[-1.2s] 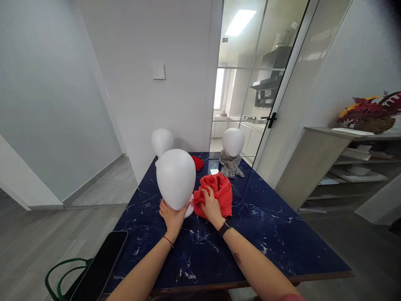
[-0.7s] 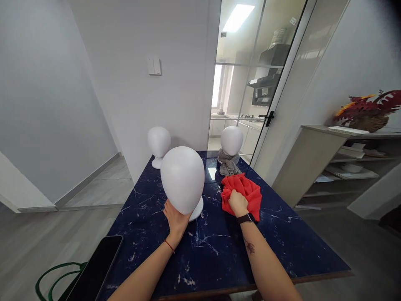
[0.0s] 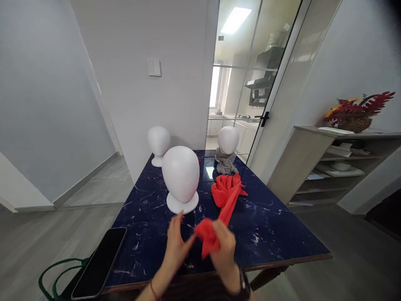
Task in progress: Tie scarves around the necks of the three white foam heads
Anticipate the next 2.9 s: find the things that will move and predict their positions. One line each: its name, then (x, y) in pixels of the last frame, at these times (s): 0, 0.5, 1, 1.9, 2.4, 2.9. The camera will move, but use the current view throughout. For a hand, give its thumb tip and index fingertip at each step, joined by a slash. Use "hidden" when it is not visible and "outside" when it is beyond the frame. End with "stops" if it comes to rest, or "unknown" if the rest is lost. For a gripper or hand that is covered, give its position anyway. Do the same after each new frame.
coral red scarf: (226, 203) (199, 249) (220, 207) (200, 216) (197, 218) (195, 219)
right hand: (207, 230)/(202, 221) (193, 276)/(190, 240) (268, 174)/(264, 164) (244, 203)/(236, 190) unknown

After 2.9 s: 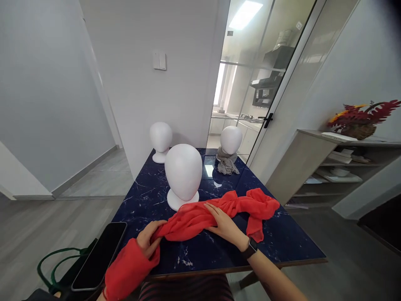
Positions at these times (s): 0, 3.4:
coral red scarf: (195, 218) (208, 206)
left hand: (159, 237)/(165, 224) (169, 195)/(174, 193)
right hand: (209, 225)/(203, 205) (213, 195)/(207, 195)

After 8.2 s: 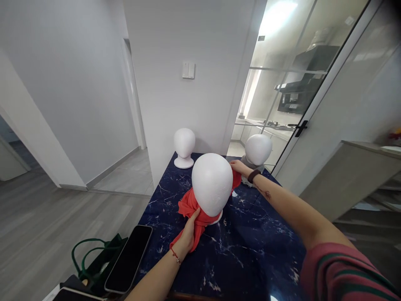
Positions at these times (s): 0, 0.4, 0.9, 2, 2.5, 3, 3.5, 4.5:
coral red scarf: (195, 214) (203, 217) (208, 217) (210, 220) (207, 229) (209, 228) (209, 232) (210, 225)
left hand: (199, 208)/(202, 206) (192, 204)/(199, 201) (199, 222)/(194, 211) (200, 218)/(200, 210) (201, 224)/(203, 226) (212, 231)/(213, 237) (209, 245)/(211, 235) (202, 231)/(200, 229)
right hand: (225, 166)/(227, 169) (235, 211)/(231, 215) (221, 220)/(219, 213) unknown

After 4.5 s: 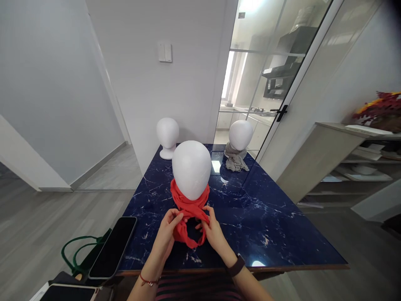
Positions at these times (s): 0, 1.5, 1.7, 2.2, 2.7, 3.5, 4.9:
left hand: (182, 215)/(180, 214) (189, 213)/(192, 214) (186, 213)/(190, 206) (187, 211)/(181, 208) (186, 212)/(182, 217) (175, 206)/(169, 216) (193, 209)/(189, 214)
right hand: (200, 219)/(201, 209) (198, 223)/(191, 215) (198, 222)/(192, 212) (198, 222)/(192, 212) (199, 221)/(193, 210) (203, 204)/(198, 202) (190, 216)/(191, 218)

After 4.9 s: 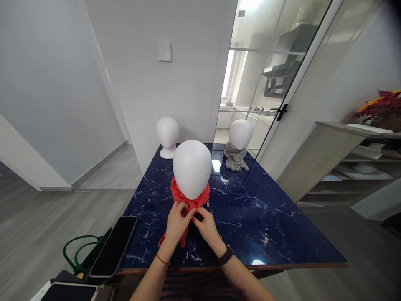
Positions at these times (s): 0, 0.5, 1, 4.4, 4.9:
white foam head: (192, 170) (192, 170) (192, 170) (269, 153) (266, 152)
coral red scarf: (190, 204) (189, 211) (191, 210) (266, 182) (262, 180)
left hand: (193, 208)/(189, 213) (183, 207)/(181, 212) (187, 201)/(188, 204) (244, 213)/(245, 206) (244, 214)/(247, 207)
right hand: (190, 215)/(191, 217) (199, 213)/(202, 214) (198, 205)/(198, 213) (273, 177)/(264, 178) unknown

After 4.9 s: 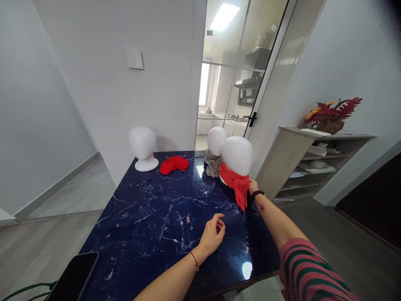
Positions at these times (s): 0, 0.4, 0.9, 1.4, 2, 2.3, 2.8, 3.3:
white foam head: (143, 145) (143, 145) (143, 145) (143, 145) (142, 143) (142, 143) (144, 146) (168, 174)
deep red scarf: (174, 164) (174, 164) (174, 164) (174, 164) (174, 164) (174, 164) (177, 166) (197, 191)
left hand: (224, 227)/(226, 218) (222, 225)/(225, 218) (187, 208)/(186, 202) (147, 186)/(143, 181) (151, 163)/(138, 160) (152, 160)/(136, 157) (159, 163)/(143, 163) (175, 197)/(156, 190)

